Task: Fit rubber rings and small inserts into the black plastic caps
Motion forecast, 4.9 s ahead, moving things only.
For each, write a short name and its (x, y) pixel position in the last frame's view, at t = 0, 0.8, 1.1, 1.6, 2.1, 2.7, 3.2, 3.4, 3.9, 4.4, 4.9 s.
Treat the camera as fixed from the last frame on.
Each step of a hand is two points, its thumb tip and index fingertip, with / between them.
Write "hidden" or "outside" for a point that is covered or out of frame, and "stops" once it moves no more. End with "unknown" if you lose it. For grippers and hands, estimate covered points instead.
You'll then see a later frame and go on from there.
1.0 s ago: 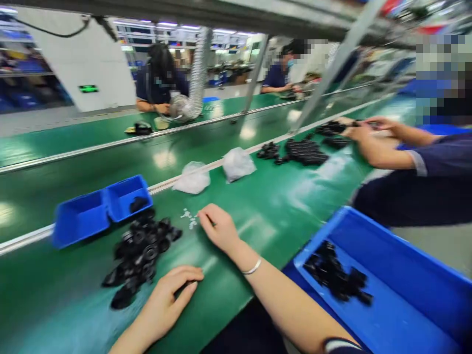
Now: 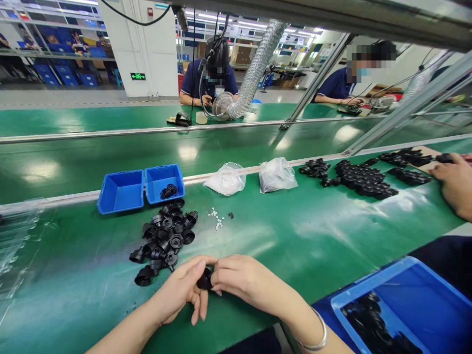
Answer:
black plastic cap: (205, 279) (200, 267) (197, 266) (190, 258) (191, 260) (201, 265) (202, 266) (202, 265) (205, 262) (204, 262) (202, 263)
left hand: (206, 260)/(217, 260) (202, 258)/(209, 261) (193, 246)/(212, 264) (187, 243)/(204, 260) (189, 247)/(203, 259) (209, 273)/(209, 253) (203, 275)/(212, 255) (206, 275)/(212, 256) (211, 265)/(210, 252) (212, 269)/(212, 255) (210, 272)/(212, 254)
right hand: (217, 284)/(216, 287) (223, 226)/(222, 230) (223, 227)/(222, 231) (221, 228)/(223, 233) (221, 229)/(221, 233) (213, 269)/(209, 272) (210, 271)/(203, 267) (214, 267)/(207, 266) (233, 221)/(231, 222) (220, 249)/(219, 252) (213, 269)/(206, 264)

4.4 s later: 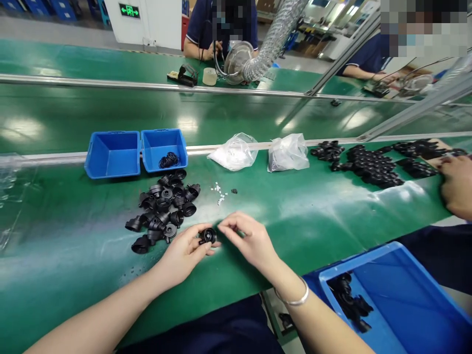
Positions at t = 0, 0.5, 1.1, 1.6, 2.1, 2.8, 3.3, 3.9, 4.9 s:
black plastic cap: (208, 236) (206, 236) (205, 234) (204, 235) (205, 235) (205, 236) (206, 239) (211, 256) hidden
left hand: (214, 243)/(214, 228) (212, 245)/(214, 227) (211, 243)/(212, 226) (211, 242)/(213, 227) (210, 242)/(212, 227) (210, 244)/(213, 227) (213, 249)/(215, 229) (214, 247)/(216, 237) (203, 225)/(199, 202)
right hand: (224, 224)/(223, 226) (216, 242)/(208, 237) (217, 251)/(205, 231) (217, 252)/(206, 231) (217, 251)/(205, 230) (220, 252)/(206, 232) (229, 250)/(215, 231) (217, 267)/(208, 241) (302, 209)/(307, 196)

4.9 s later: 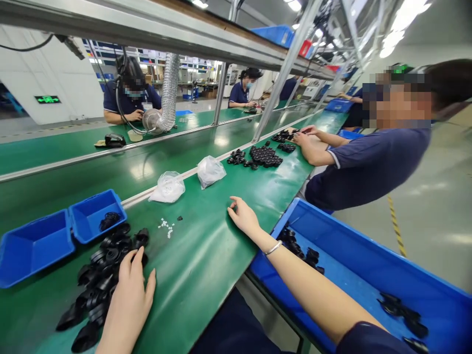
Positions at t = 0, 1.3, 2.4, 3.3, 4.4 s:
black plastic cap: (142, 260) (152, 268) (160, 281) stops
left hand: (153, 267)/(145, 247) (145, 265)/(159, 256) (168, 289)/(167, 266) stops
right hand: (232, 209)/(231, 198) (174, 223)/(174, 227) (166, 280)/(164, 282) (171, 264)/(167, 267) (174, 280)/(163, 279)

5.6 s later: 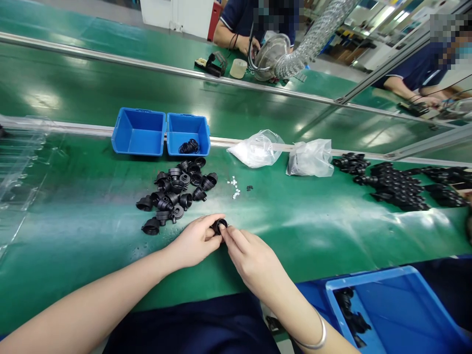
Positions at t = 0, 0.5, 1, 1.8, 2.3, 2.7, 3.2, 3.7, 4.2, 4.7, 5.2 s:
black plastic cap: (219, 226) (220, 227) (220, 227) (220, 227) (224, 234) (226, 244) (356, 182) hidden hidden hidden hidden
black plastic cap: (199, 195) (199, 195) (199, 195) (199, 195) (199, 195) (199, 195) (199, 195) (203, 208) (219, 223) (214, 218) (218, 224)
small white insert: hidden hidden hidden hidden hidden hidden hidden hidden hidden (236, 199) (234, 215)
left hand: (222, 238)/(226, 219) (225, 236)/(228, 220) (224, 238)/(228, 221) (228, 240)/(230, 221) (232, 234)/(236, 229) (231, 240)/(235, 221) (215, 213)/(216, 191) (215, 216)/(213, 204) (226, 217)/(229, 218) (214, 209)/(227, 222) (229, 231)/(226, 215)
right hand: (232, 246)/(219, 227) (230, 246)/(220, 225) (232, 246)/(221, 228) (234, 245)/(220, 227) (239, 246)/(234, 223) (230, 247)/(223, 230) (276, 209)/(277, 205) (238, 195)/(239, 198) (240, 200)/(237, 203) (240, 200)/(237, 204) (240, 216)/(237, 221)

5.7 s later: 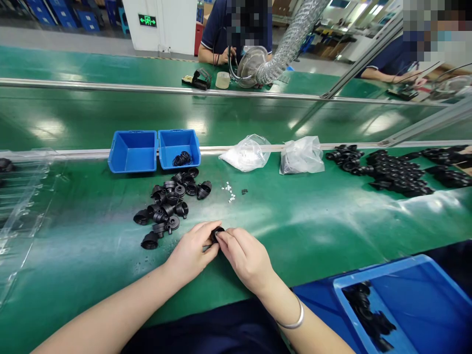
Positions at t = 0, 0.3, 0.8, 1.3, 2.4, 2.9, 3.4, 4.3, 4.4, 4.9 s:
small white insert: (224, 226) (221, 229) (217, 234) (218, 233) hidden hidden hidden hidden hidden hidden
left hand: (216, 244)/(224, 223) (216, 244)/(225, 223) (225, 243)/(224, 226) (227, 243)/(225, 226) (221, 243)/(225, 228) stops
right hand: (222, 241)/(215, 235) (221, 242)/(212, 239) (252, 200)/(249, 200) (249, 197)/(248, 200) (222, 233)/(218, 234) (223, 236)/(218, 235) (226, 248)/(216, 232) (224, 251)/(213, 235) (226, 252)/(214, 234) (228, 251)/(214, 236)

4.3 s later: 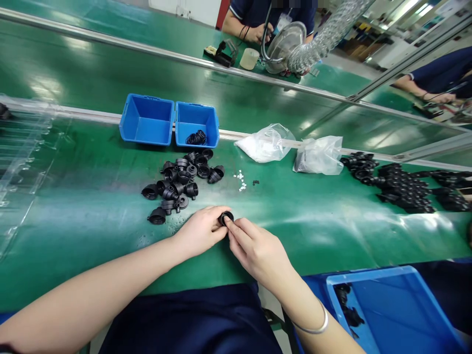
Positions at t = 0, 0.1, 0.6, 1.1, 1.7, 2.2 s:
black plastic cap: (226, 218) (225, 220) (225, 219) (225, 223) (233, 233) (368, 188)
left hand: (225, 227)/(233, 213) (226, 228)/(233, 213) (228, 229)/(234, 213) (236, 224)/(239, 219) (241, 239)/(246, 214) (239, 240)/(245, 225)
right hand: (232, 237)/(223, 219) (234, 237)/(225, 219) (237, 237)/(225, 220) (246, 229)/(242, 215) (235, 244)/(233, 226) (325, 204)/(338, 195)

